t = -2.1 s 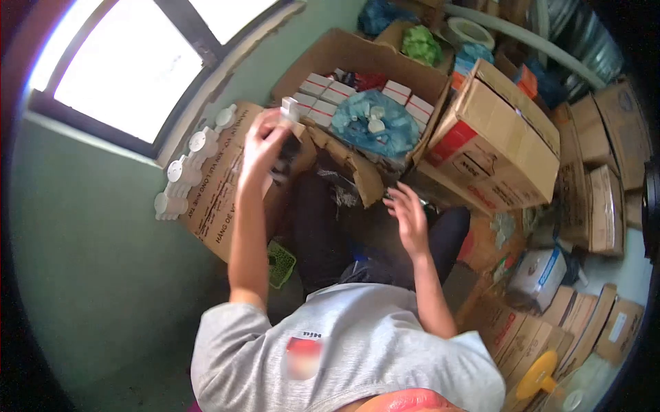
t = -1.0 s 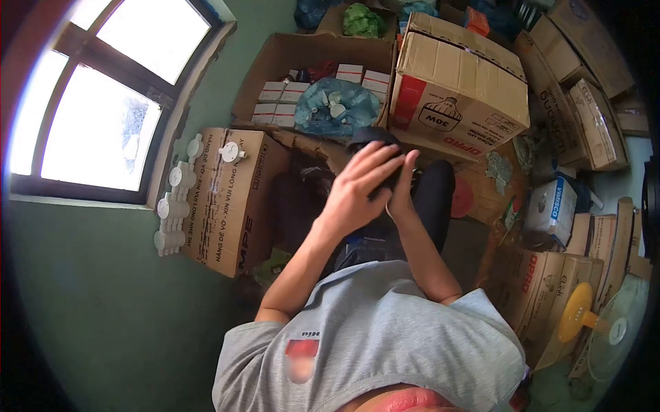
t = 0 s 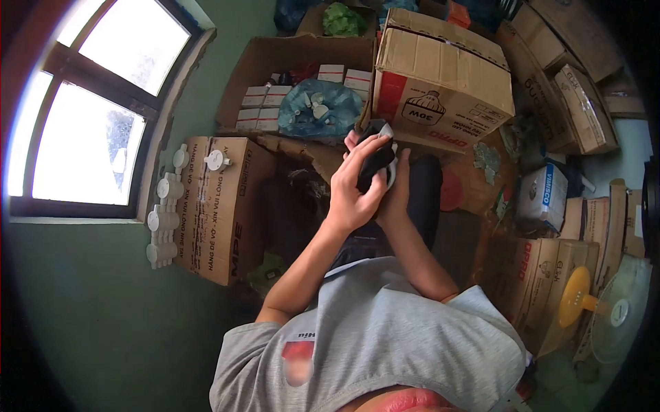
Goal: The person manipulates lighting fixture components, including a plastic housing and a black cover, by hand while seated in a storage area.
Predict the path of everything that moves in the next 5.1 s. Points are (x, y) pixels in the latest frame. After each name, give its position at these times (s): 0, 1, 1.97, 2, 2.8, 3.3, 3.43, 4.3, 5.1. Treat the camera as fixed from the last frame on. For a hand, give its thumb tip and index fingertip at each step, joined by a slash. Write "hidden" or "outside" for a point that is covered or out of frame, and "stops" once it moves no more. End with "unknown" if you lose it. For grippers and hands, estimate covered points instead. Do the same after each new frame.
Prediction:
black cloth with white trim: (374, 157) (361, 165) (380, 175) (383, 178) (387, 172) (353, 151) (363, 156) (370, 183) (369, 202)
white round plastic junction box: (391, 169) (388, 155) (402, 148) (406, 148) (387, 162) (374, 172) (378, 167) (402, 148) (394, 161)
left hand: (381, 177)/(382, 140) (375, 199)/(384, 163) (378, 195)/(387, 157) (380, 202)/(393, 168) (383, 193)/(398, 159) (345, 168)/(352, 132) (365, 170)/(370, 137) (366, 209)/(376, 180) (364, 204)/(372, 188)
right hand: (407, 150)/(377, 127) (404, 155)/(375, 148) (416, 131)/(385, 122) (422, 129)/(389, 119) (410, 141)/(373, 140) (396, 143)/(364, 137) (388, 137)/(368, 126) (418, 125)/(393, 114) (420, 139)/(397, 138)

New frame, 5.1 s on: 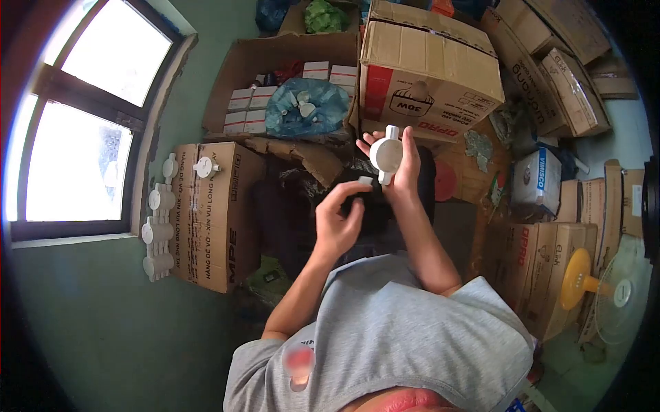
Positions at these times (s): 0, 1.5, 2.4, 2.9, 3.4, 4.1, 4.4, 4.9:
black cloth with white trim: (364, 198) (358, 149) (368, 148) (362, 166) (364, 153) (356, 142) (371, 183) (371, 162)
white round plastic junction box: (387, 154) (380, 175) (388, 143) (369, 141) (351, 140) (374, 153) (392, 130) (385, 144)
left hand: (359, 200)/(366, 184) (340, 161)/(348, 129) (373, 161)/(364, 128) (364, 193)/(359, 157) (380, 186)/(382, 175) (362, 162)/(357, 131) (371, 193)/(375, 163) (378, 206)/(382, 157)
right hand: (412, 130)/(388, 131) (392, 148)/(363, 141) (402, 136)/(376, 115) (375, 154)/(356, 140) (416, 147)/(348, 130) (387, 128)/(356, 120) (415, 109)/(380, 93) (399, 131)/(373, 112)

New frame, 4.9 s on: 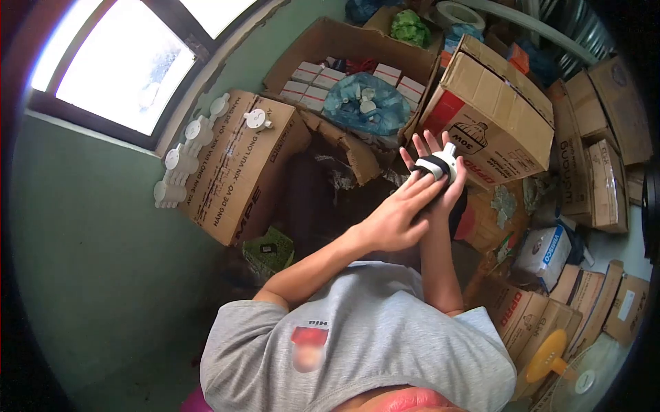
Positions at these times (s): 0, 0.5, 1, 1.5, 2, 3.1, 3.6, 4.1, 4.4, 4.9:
black cloth with white trim: (431, 175) (418, 156) (409, 204) (412, 172) (412, 145) (402, 153) (445, 176) (433, 175) (417, 171) (404, 160)
white round plastic junction box: (444, 165) (433, 146) (425, 176) (383, 151) (401, 169) (377, 126) (383, 148) (395, 143) (402, 135) (398, 143)
left hand: (422, 216)/(442, 175) (418, 183)/(429, 151) (418, 178)/(417, 150) (387, 135)/(385, 138) (398, 153)/(405, 126) (380, 137)/(370, 105) (377, 137)/(374, 111) (395, 138)/(396, 104) (404, 147)/(401, 100) (392, 150)/(404, 106)
right hand: (462, 159)/(444, 133) (449, 152)/(429, 127) (455, 165)/(433, 139) (429, 172)/(425, 175) (424, 161)/(431, 129) (429, 155)/(435, 143) (470, 189)/(454, 187) (433, 187)/(450, 152) (392, 176)/(411, 136) (397, 175)/(405, 136)

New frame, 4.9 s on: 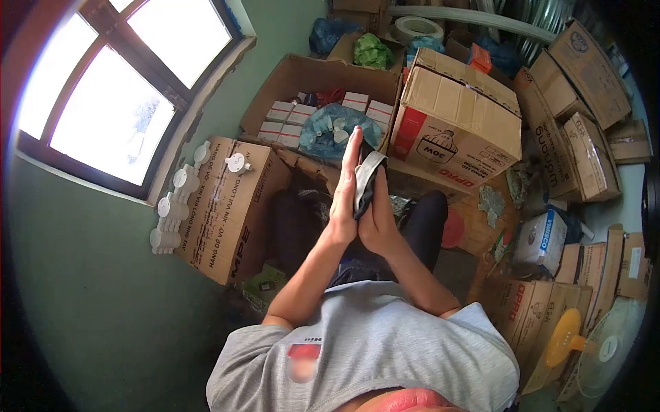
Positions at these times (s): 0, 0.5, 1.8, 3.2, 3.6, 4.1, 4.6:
black cloth with white trim: (368, 181) (380, 194) (374, 258) (360, 219) (368, 217) (385, 226) (361, 189)
white round plastic junction box: (362, 166) (360, 175) (375, 221) (229, 179) stops
white round plastic junction box: (202, 153) (202, 153) (202, 153) (202, 153) (202, 153) (204, 149) (302, 174)
left hand: (350, 174)/(359, 132) (357, 180)/(373, 148) (380, 205)/(381, 201) (234, 176)/(226, 180) (204, 150)/(196, 143) (205, 153)/(202, 139) (285, 161)/(302, 155)
right hand: (364, 196)/(365, 159) (366, 200)/(368, 176) (368, 250)/(355, 237) (370, 224)/(364, 197) (383, 222)/(377, 199) (405, 235)/(399, 213) (363, 204)/(357, 186)

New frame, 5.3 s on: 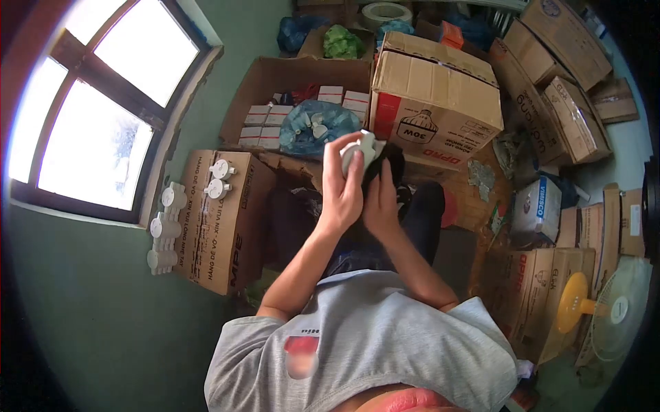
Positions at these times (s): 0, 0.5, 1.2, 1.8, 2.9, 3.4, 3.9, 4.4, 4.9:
black cloth with white trim: (387, 168) (384, 199) (381, 194) (405, 170) (382, 188) (376, 205) (351, 213) (343, 195) (352, 208)
white round plastic junction box: (359, 154) (353, 159) (414, 159) (417, 157) (408, 174) (392, 210) (379, 220) (376, 221) (368, 217)
left hand: (355, 153)/(355, 137) (336, 143)/(344, 134) (345, 198)/(353, 197) (399, 192)/(409, 173) (383, 213)/(378, 170) (375, 230)/(380, 192) (339, 229)/(351, 217) (335, 212)/(344, 202) (335, 219)/(343, 212)
right hand: (376, 174)/(371, 157) (391, 168)/(391, 156) (428, 150)/(414, 149) (426, 155)/(394, 137) (427, 158)/(391, 138) (404, 198)/(379, 178) (404, 190)/(373, 207) (386, 204)/(373, 213) (358, 235)/(373, 203)

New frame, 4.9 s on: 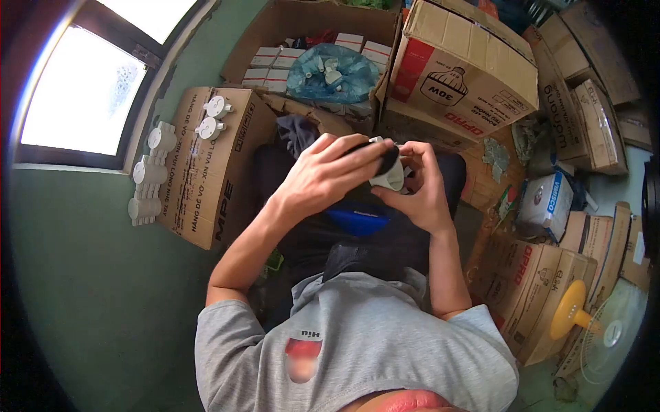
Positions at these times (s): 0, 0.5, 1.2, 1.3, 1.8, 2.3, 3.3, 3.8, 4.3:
black cloth with white trim: (371, 157) (351, 129) (352, 160) (343, 161) (356, 169) (409, 150) (390, 175) (397, 149) (374, 102)
white round plastic junction box: (389, 171) (393, 165) (386, 179) (389, 179) (401, 162) (405, 186) (417, 184) (389, 182) (415, 177)
left hand: (348, 167)/(360, 160) (329, 155)/(346, 137) (333, 167)/(350, 152) (327, 164)/(342, 147) (356, 183)/(365, 155) (404, 188)/(408, 149) (393, 191)/(400, 175) (388, 170)/(397, 150) (385, 136)/(361, 69)
right hand: (374, 192)/(397, 154) (385, 189)/(407, 143) (384, 208)/(405, 155) (386, 210)/(408, 154) (412, 185)/(424, 132) (419, 155)/(414, 126) (443, 149)/(429, 129) (389, 179)/(386, 150) (440, 173)/(409, 136)

